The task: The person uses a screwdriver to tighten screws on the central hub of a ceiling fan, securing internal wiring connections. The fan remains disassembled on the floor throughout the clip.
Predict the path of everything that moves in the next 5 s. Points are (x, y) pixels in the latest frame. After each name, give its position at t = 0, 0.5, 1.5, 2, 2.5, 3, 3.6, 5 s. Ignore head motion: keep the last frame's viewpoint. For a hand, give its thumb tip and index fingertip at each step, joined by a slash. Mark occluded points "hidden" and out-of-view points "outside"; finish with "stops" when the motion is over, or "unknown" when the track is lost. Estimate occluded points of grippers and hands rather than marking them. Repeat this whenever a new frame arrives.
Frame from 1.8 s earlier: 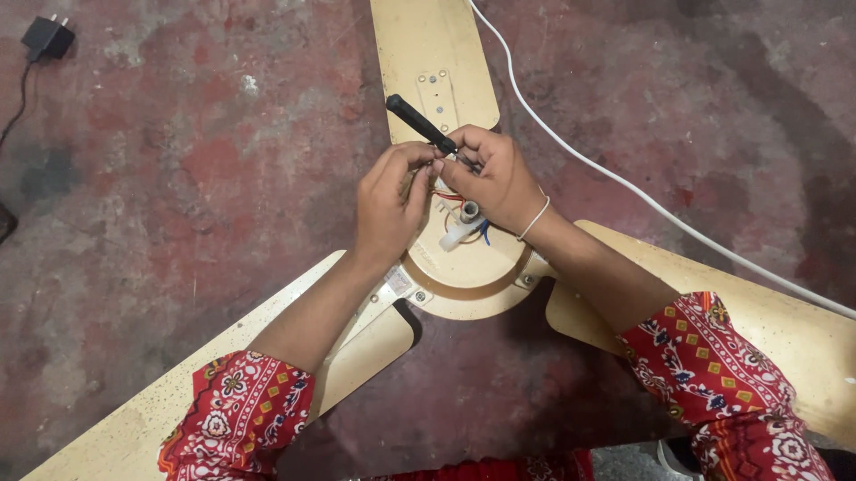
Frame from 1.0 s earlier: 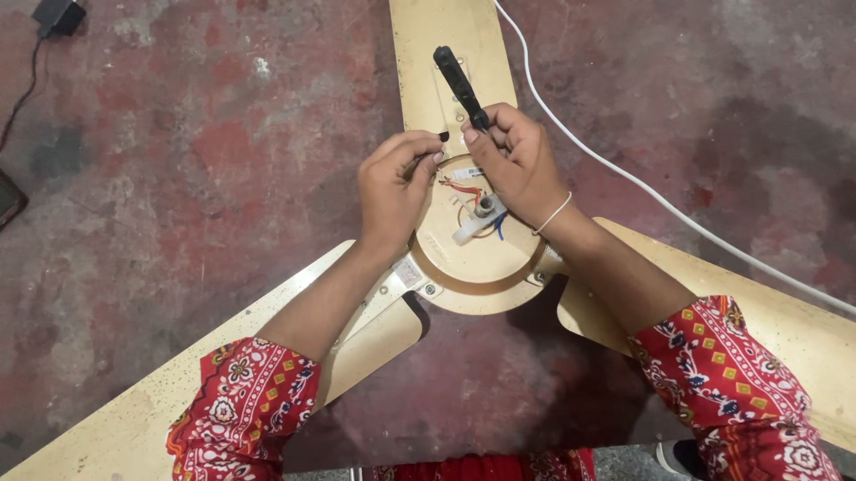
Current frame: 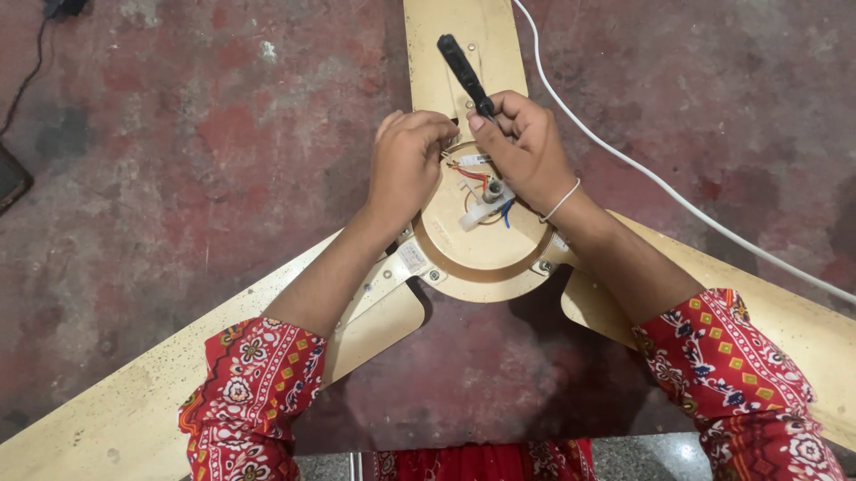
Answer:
black-handled screwdriver: (479, 98) (477, 78) (500, 71) (499, 72) (503, 74) (499, 75) (495, 80) (479, 73)
small black wired capacitor: (451, 126) (450, 123) (429, 137) (428, 135) (430, 129) (425, 132) stops
left hand: (436, 139)/(452, 133) (447, 134)/(451, 122) (441, 133)/(453, 112) (446, 128)/(451, 106) (443, 122)/(449, 99) (442, 129)/(447, 89) (442, 127)/(445, 87) (443, 128)/(453, 92)
right hand: (472, 119)/(473, 125) (471, 103)/(469, 84) (466, 90)/(473, 78) (467, 91)/(470, 83) (472, 91)/(473, 80) (470, 92)/(469, 81) (465, 97)/(467, 89) (464, 101)/(462, 97)

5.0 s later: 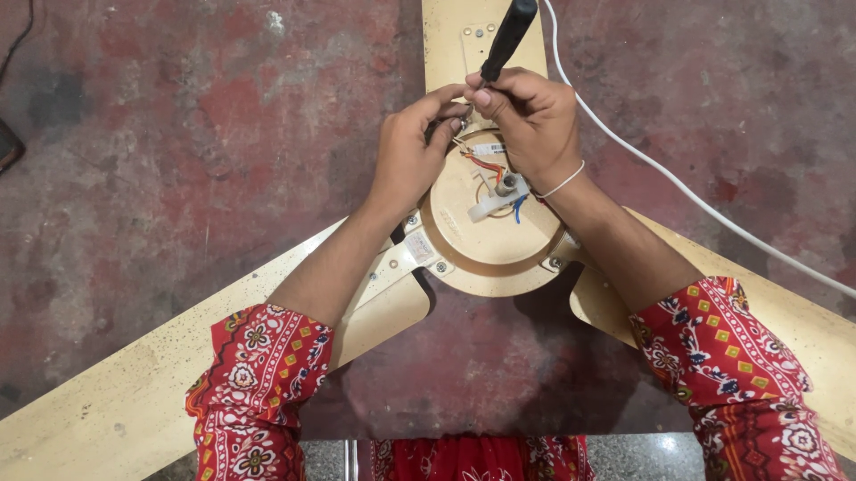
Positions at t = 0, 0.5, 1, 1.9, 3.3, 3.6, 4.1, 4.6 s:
black-handled screwdriver: (494, 65) (471, 73) (503, 55) (502, 51) (511, 60) (510, 56) (505, 64) (501, 61)
small black wired capacitor: (435, 127) (438, 127) (465, 110) (465, 108) (464, 108) (464, 106) (436, 126) (434, 125)
left hand: (454, 121)/(465, 84) (462, 123)/(468, 97) (452, 132)/(477, 121) (447, 127)/(462, 109) (460, 123)/(463, 100) (460, 121)/(463, 95) (461, 118)/(468, 102) (460, 119)/(468, 104)
right hand: (477, 93)/(475, 90) (468, 102)/(476, 95) (489, 84)/(499, 81) (485, 83)/(498, 83) (487, 84)/(487, 78) (486, 84)/(487, 76) (478, 91)/(488, 86) (479, 89)/(486, 86)

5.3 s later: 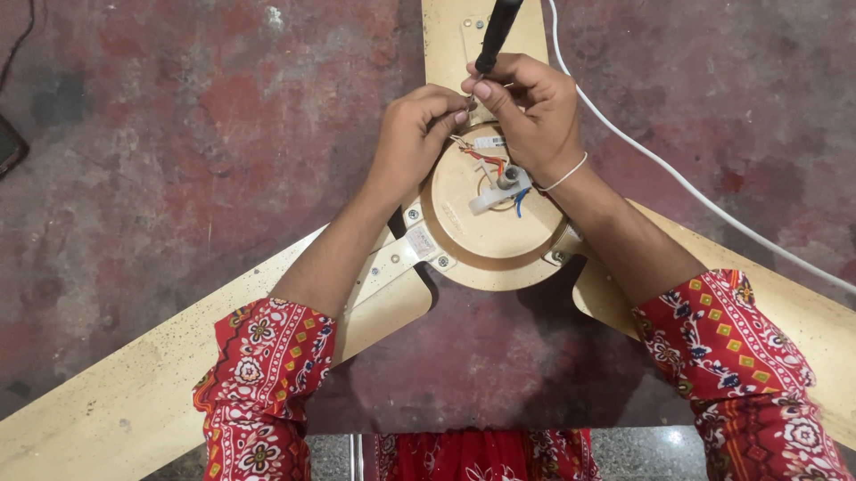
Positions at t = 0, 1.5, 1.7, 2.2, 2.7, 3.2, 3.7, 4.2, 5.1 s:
black-handled screwdriver: (487, 59) (505, 51) (503, 51) (515, 45) (526, 39) (530, 36) (525, 36) (517, 48) (500, 54)
small black wired capacitor: (435, 122) (436, 118) (434, 117) (450, 110) (465, 103) (459, 102) (463, 100) (443, 111) (437, 115)
right hand: (478, 85)/(474, 72) (487, 76)/(494, 65) (485, 77)/(490, 65) (499, 68)/(507, 61) (503, 64)/(508, 56) (506, 61)/(511, 53) (503, 62)/(512, 60) (494, 71)/(502, 67) (483, 80)/(483, 71)

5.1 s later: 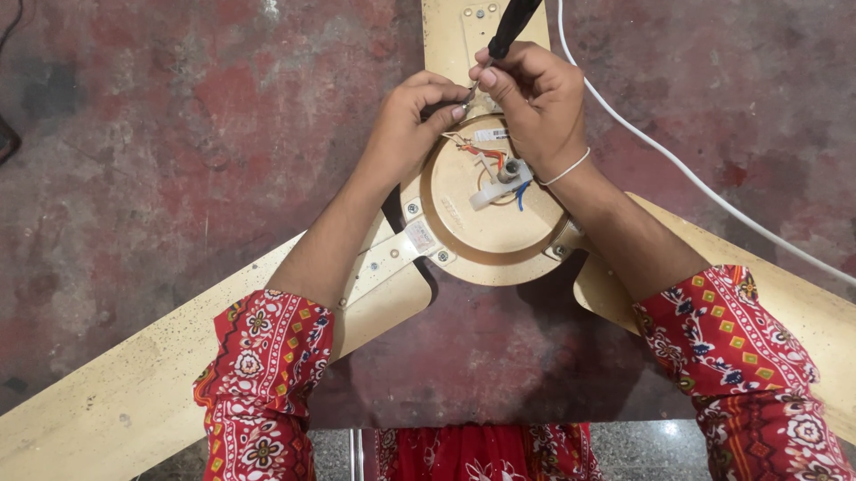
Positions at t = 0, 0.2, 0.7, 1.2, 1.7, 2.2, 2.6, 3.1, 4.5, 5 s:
black-handled screwdriver: (500, 45) (498, 49) (498, 49) (501, 49) (490, 49) (479, 56) (503, 38) stops

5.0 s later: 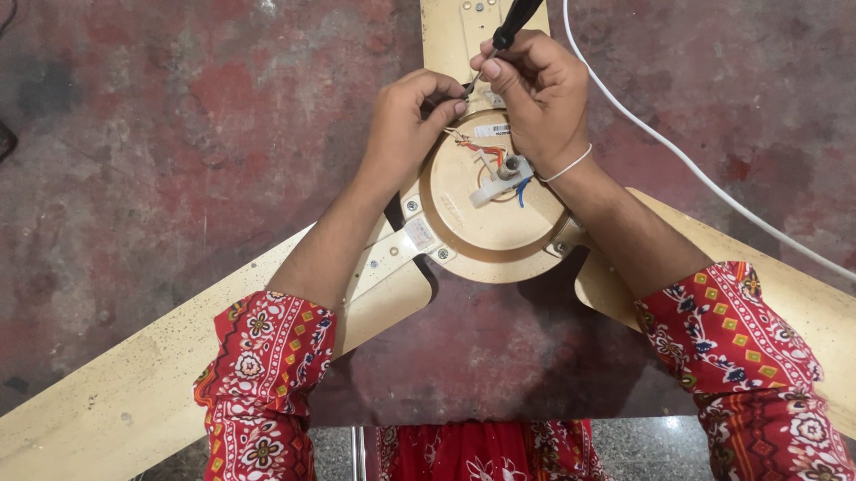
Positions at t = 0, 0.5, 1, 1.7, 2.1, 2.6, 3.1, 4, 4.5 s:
black-handled screwdriver: (504, 36) (500, 38) (495, 44) (496, 49) (492, 47) (492, 42) (497, 41) (480, 38) (488, 42)
right hand: (488, 62)/(487, 53) (485, 64)/(485, 59) (475, 71)/(491, 69) stops

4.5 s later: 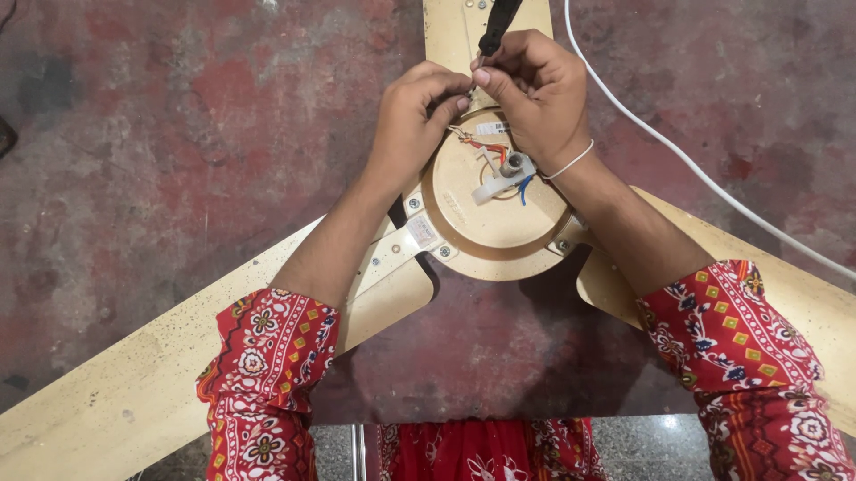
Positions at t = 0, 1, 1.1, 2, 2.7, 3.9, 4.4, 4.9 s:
left hand: (466, 101)/(469, 85) (473, 104)/(474, 91) (471, 103)/(472, 87) (469, 102)/(472, 86) (468, 98)/(471, 88) (440, 93)/(461, 64) (458, 98)/(468, 65) (460, 98)/(469, 65)
right hand: (480, 73)/(491, 60) (474, 76)/(490, 68) (474, 77)/(490, 70) (471, 76)/(485, 66) (474, 76)/(481, 63) (472, 76)/(468, 62) (473, 74)/(473, 62) (476, 70)/(475, 59)

